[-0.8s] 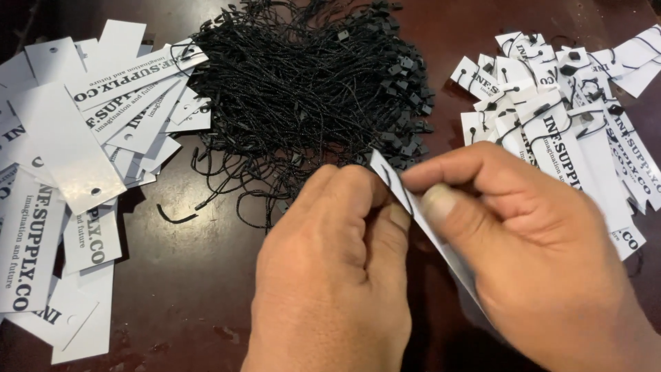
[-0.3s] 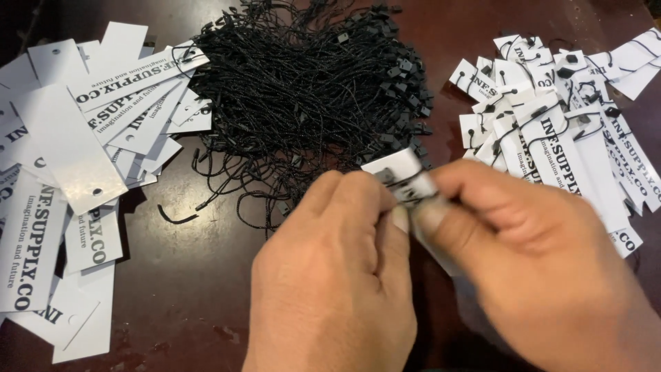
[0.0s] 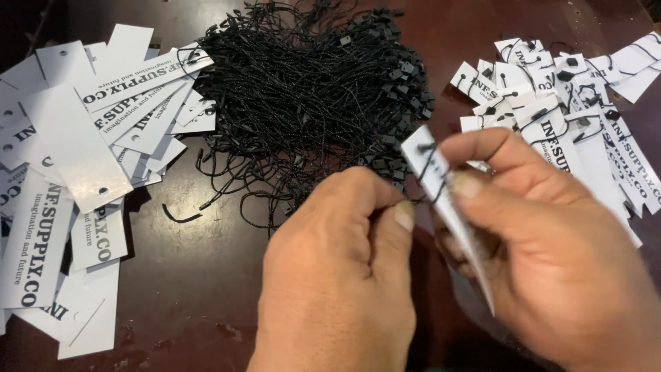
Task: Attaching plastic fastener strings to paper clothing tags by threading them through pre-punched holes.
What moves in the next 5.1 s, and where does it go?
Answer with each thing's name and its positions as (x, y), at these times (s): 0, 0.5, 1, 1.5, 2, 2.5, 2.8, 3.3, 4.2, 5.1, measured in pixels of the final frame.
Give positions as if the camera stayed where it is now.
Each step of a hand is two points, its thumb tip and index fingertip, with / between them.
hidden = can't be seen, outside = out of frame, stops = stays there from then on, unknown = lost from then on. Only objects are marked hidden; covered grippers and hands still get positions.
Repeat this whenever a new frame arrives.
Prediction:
white printed clothing tag with black fastener string: (451, 212) (438, 227) (440, 224) (572, 129) (566, 145) stops
black plastic fastener string: hidden hidden hidden hidden (368, 218) (360, 206) (366, 205) (357, 187) (349, 197) (350, 196)
left hand: (397, 212)/(390, 223) (416, 217)/(409, 221) (422, 225)/(411, 228) (210, 191)/(204, 193) (215, 203)/(208, 202) (216, 207)/(215, 205) (217, 206)/(216, 205) (326, 198)/(327, 149) (287, 221)/(291, 195) (288, 223)/(288, 207)
right hand: (454, 183)/(430, 162) (439, 194)/(415, 183) (440, 192)/(442, 168) (603, 83)/(574, 70) (384, 218)/(373, 201) (374, 206)/(377, 209) (383, 201)/(388, 210) (389, 186)/(365, 179) (371, 209)/(370, 199) (393, 198)/(374, 190)

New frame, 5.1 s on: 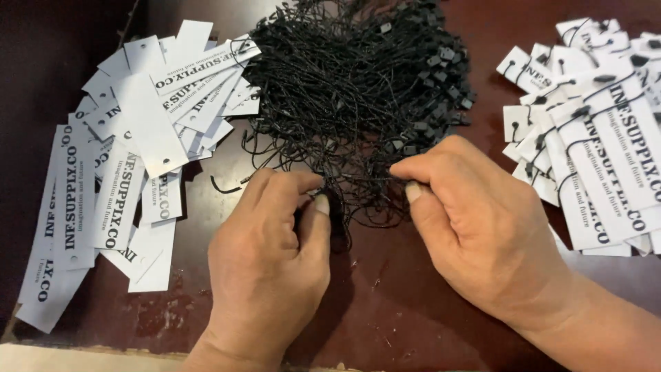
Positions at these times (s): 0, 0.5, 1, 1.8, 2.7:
black plastic fastener string: (374, 180) (372, 199) (375, 213) (382, 196) (386, 192)
left hand: (315, 202)/(317, 187) (336, 216)/(339, 196) (336, 225)/(339, 204) (339, 222)/(345, 206) (352, 247)/(373, 178)
right hand: (415, 185)/(398, 176) (398, 200)/(385, 180) (402, 200)/(411, 193) (406, 190)/(403, 176) (401, 199)/(395, 185)

